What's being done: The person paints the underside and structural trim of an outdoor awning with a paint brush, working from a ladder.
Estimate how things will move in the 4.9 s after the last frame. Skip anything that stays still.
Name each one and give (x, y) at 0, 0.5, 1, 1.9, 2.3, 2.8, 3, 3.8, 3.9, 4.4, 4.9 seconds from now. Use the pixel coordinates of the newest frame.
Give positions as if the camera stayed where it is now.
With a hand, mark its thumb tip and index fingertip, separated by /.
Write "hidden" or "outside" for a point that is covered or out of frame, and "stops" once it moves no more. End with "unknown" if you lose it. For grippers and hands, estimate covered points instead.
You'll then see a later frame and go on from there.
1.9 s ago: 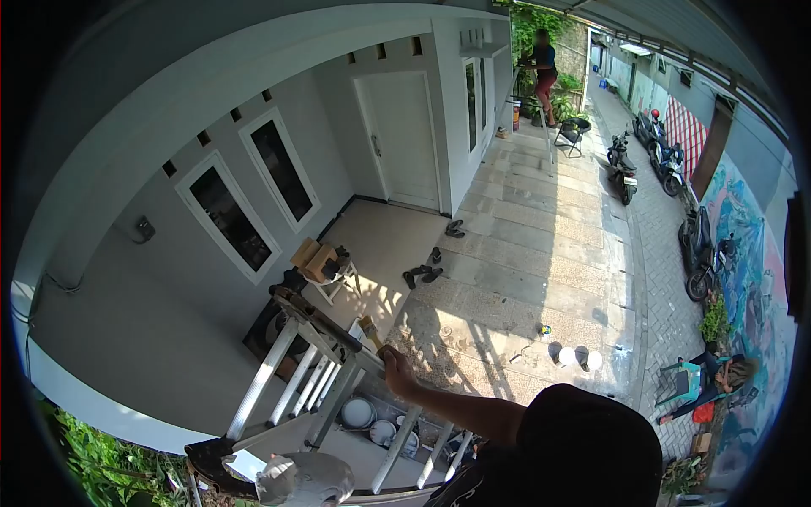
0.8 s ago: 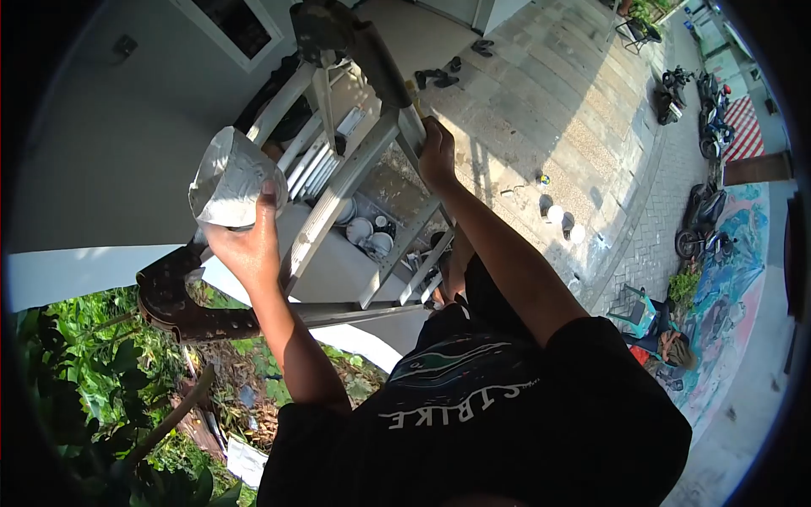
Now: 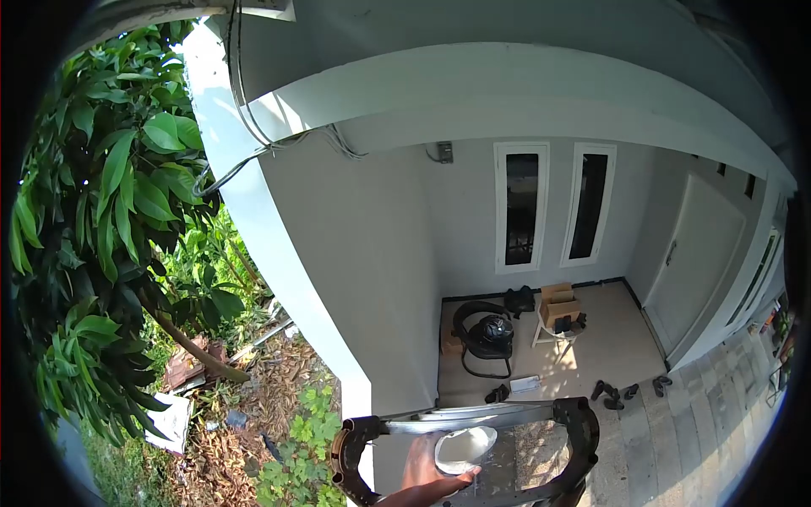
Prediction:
cut plastic paint cup: (464, 451) (462, 444) (459, 437) (382, 368) (393, 368) (396, 369) (394, 371) (394, 375) (405, 375) stops

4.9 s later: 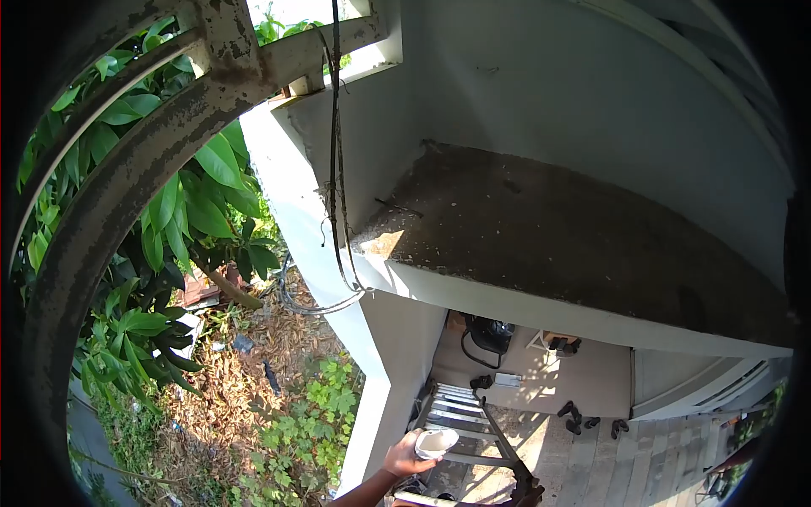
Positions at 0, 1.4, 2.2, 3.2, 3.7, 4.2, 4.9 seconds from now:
cut plastic paint cup: (435, 445) (437, 447) (448, 448) (454, 417) (465, 397) (471, 345) (486, 103)
yellow-handled paint brush: hidden (541, 485) (516, 445) (476, 409) (498, 378) (533, 319) (514, 68)
left hand: (440, 460)/(425, 435) (437, 461)/(425, 433) (453, 464)/(442, 432) (462, 434)/(434, 397) (476, 418)/(445, 376) (490, 379)/(436, 311) (514, 127)/(465, 94)
right hand: (533, 481)/(524, 482) (537, 483)/(531, 490) (538, 456)/(542, 450) (487, 410)/(496, 405) (516, 381)/(525, 376) (564, 326)/(571, 310) (533, 58)/(531, 54)

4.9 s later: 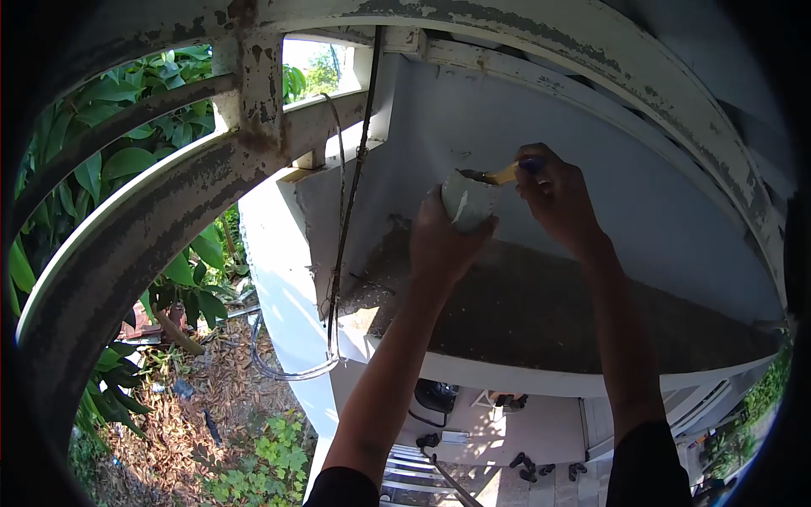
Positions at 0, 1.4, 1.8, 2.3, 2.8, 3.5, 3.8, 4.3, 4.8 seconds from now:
cut plastic paint cup: (469, 199) (465, 189) (464, 189) (455, 191) (446, 190) (450, 196) stops
yellow-handled paint brush: (502, 175) (495, 152) (499, 147) (503, 147) (498, 133) (426, 39) (421, 39) (427, 35) (432, 34)
left hand: (491, 222)/(450, 188) (478, 207)/(441, 179) (481, 208)/(439, 175) (476, 208)/(428, 181) (467, 205)/(419, 182) (469, 213)/(422, 190) (471, 213)/(425, 189) stops
right hand: (520, 168)/(517, 162) (505, 137)/(506, 138) (516, 127)/(515, 128) (535, 130)/(529, 130) (530, 125)/(527, 125) (440, 35)/(448, 34) (437, 32)/(444, 33) (443, 29)/(450, 30) (447, 28)/(451, 32)

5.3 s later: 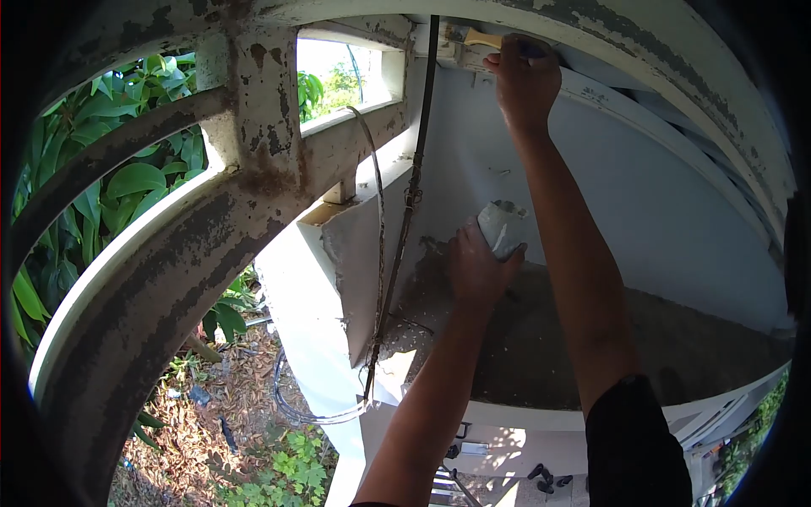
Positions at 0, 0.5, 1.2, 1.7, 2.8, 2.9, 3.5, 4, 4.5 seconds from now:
yellow-handled paint brush: (482, 39) (490, 45) (501, 54) (491, 50) (472, 48) (465, 41) (475, 42) (511, 76) (665, 307)
right hand: (504, 36)/(504, 40) (514, 43)/(514, 48) (526, 55)/(520, 57) (518, 51)/(514, 55) (483, 38)/(487, 38) (480, 37)/(482, 37) (492, 35)/(494, 36) (551, 76)/(543, 75) (679, 348)/(667, 338)

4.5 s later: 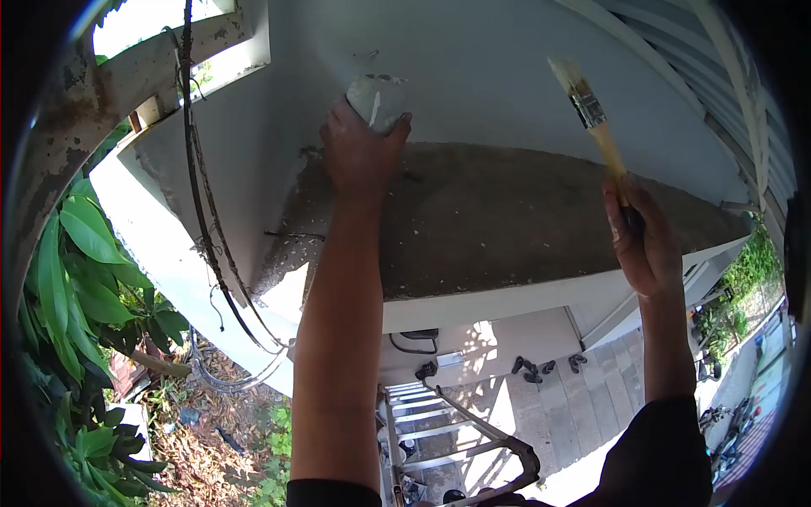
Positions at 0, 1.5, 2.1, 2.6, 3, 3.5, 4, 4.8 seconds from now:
yellow-handled paint brush: (599, 133) (558, 431) (551, 431) stops
left hand: (407, 119)/(347, 100) (462, 118)/(397, 93) (518, 130)/(467, 106) (523, 138)/(474, 117) (517, 135)/(470, 116) (502, 142)/(457, 127) (405, 107)/(346, 91) (468, 120)/(406, 90)
right hand: (635, 180)/(616, 171) (541, 440)/(552, 440) (544, 437)/(550, 441) (545, 438)/(555, 440) (545, 437)/(554, 439) (545, 438)/(553, 439) (540, 438)/(549, 438) (537, 437)/(547, 438)

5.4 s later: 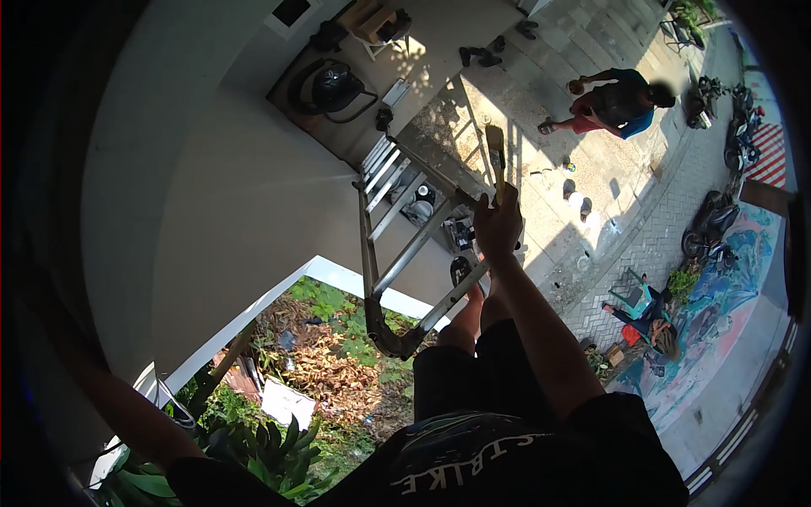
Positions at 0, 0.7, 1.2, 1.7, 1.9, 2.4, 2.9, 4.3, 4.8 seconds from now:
yellow-handled paint brush: (499, 172) (500, 172) (497, 169) (497, 169) (497, 169) (496, 169) (496, 171) (502, 166) outside
right hand: (483, 195)/(499, 188) (486, 196)/(499, 186) (484, 196)/(497, 184) (483, 197)/(497, 185) (483, 197)/(496, 185) (481, 197)/(495, 186) (480, 197)/(495, 184) (490, 193)/(494, 183) (592, 44)/outside

